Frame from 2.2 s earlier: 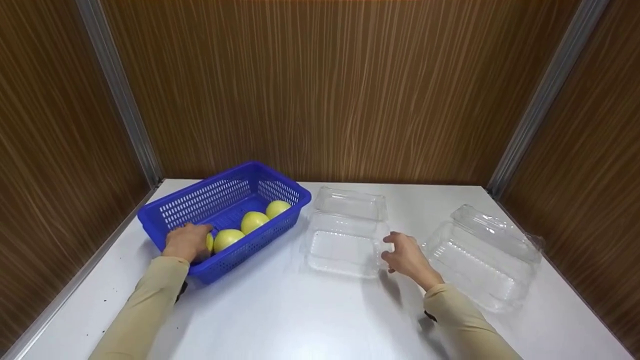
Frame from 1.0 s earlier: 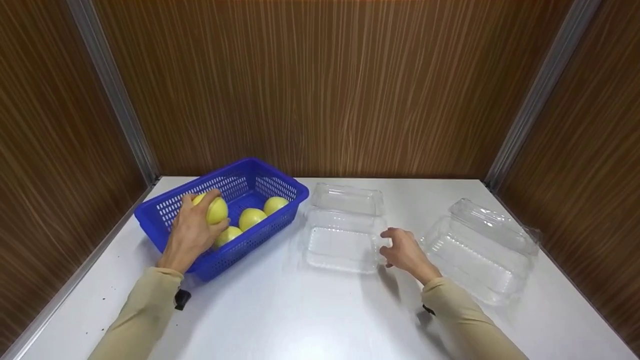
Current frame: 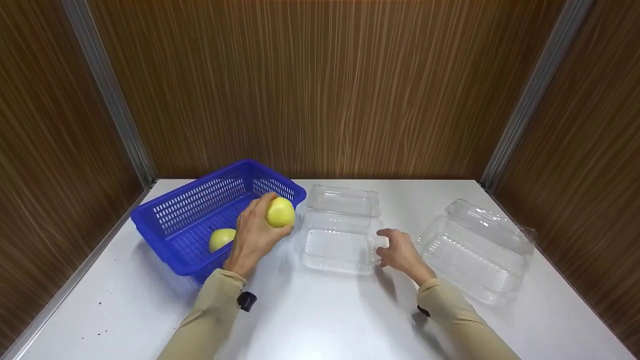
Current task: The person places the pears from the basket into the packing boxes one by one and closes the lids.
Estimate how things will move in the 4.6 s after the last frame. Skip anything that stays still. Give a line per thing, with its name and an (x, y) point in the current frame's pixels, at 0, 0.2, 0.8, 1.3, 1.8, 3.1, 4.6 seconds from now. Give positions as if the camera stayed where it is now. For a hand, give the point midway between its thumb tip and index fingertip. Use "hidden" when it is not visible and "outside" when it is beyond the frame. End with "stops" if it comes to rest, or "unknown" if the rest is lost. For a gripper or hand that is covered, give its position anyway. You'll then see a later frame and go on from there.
yellow pear: (278, 212) (292, 216) (331, 234) (336, 248) (351, 248) (360, 252) (363, 247)
left hand: (291, 208) (305, 212) (344, 229) (352, 243) (364, 235) (369, 228) (363, 226)

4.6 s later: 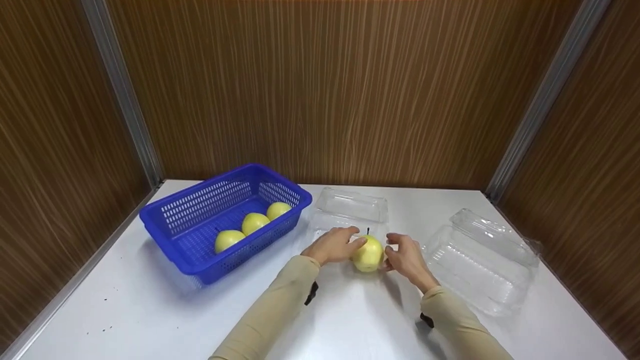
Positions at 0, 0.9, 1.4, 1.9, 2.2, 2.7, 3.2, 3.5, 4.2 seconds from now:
left hand: (368, 232) (333, 220) (311, 211) (272, 207) (258, 216) (245, 227) (241, 230) (242, 231) (241, 221)

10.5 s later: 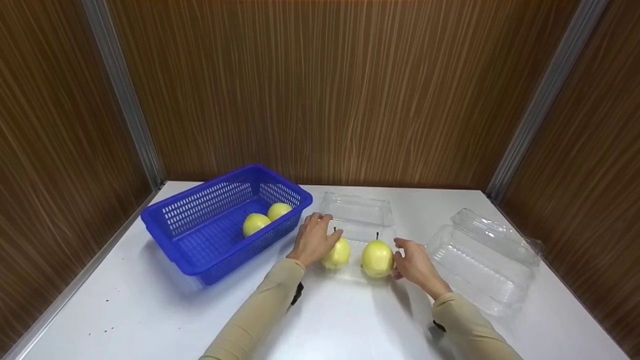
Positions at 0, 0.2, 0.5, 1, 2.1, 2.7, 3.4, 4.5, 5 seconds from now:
clear plastic clamshell box: (355, 236) (355, 236) (355, 236) (355, 235) (357, 232) (362, 228) (360, 245) stops
left hand: (342, 222) (337, 217) (333, 217) (332, 216) (327, 210) (328, 212) (326, 218) (323, 237) (323, 240)
right hand: (400, 244) (400, 243) (400, 243) (400, 244) (401, 245) (403, 245) (405, 244) (406, 254) (405, 258)

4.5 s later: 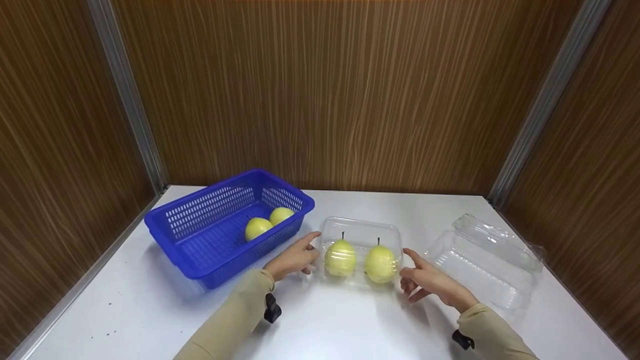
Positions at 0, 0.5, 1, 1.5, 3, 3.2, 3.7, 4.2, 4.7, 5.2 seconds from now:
clear plastic clamshell box: (361, 254) (360, 253) (359, 254) (360, 253) (360, 242) (360, 238) (361, 230) (359, 223) stops
yellow pear: (380, 264) (380, 264) (380, 264) (380, 264) (379, 252) (378, 249) (379, 240) (375, 231) stops
yellow pear: (340, 258) (340, 258) (340, 258) (340, 258) (340, 246) (341, 242) (342, 234) (341, 228) stops
left hand: (325, 241) (325, 244) (322, 246) (322, 247) (324, 236) (323, 234) (327, 228) (328, 224) stops
right hand: (408, 259) (407, 263) (404, 264) (405, 263) (403, 253) (402, 249) (403, 242) (405, 239) (418, 237) (462, 240)

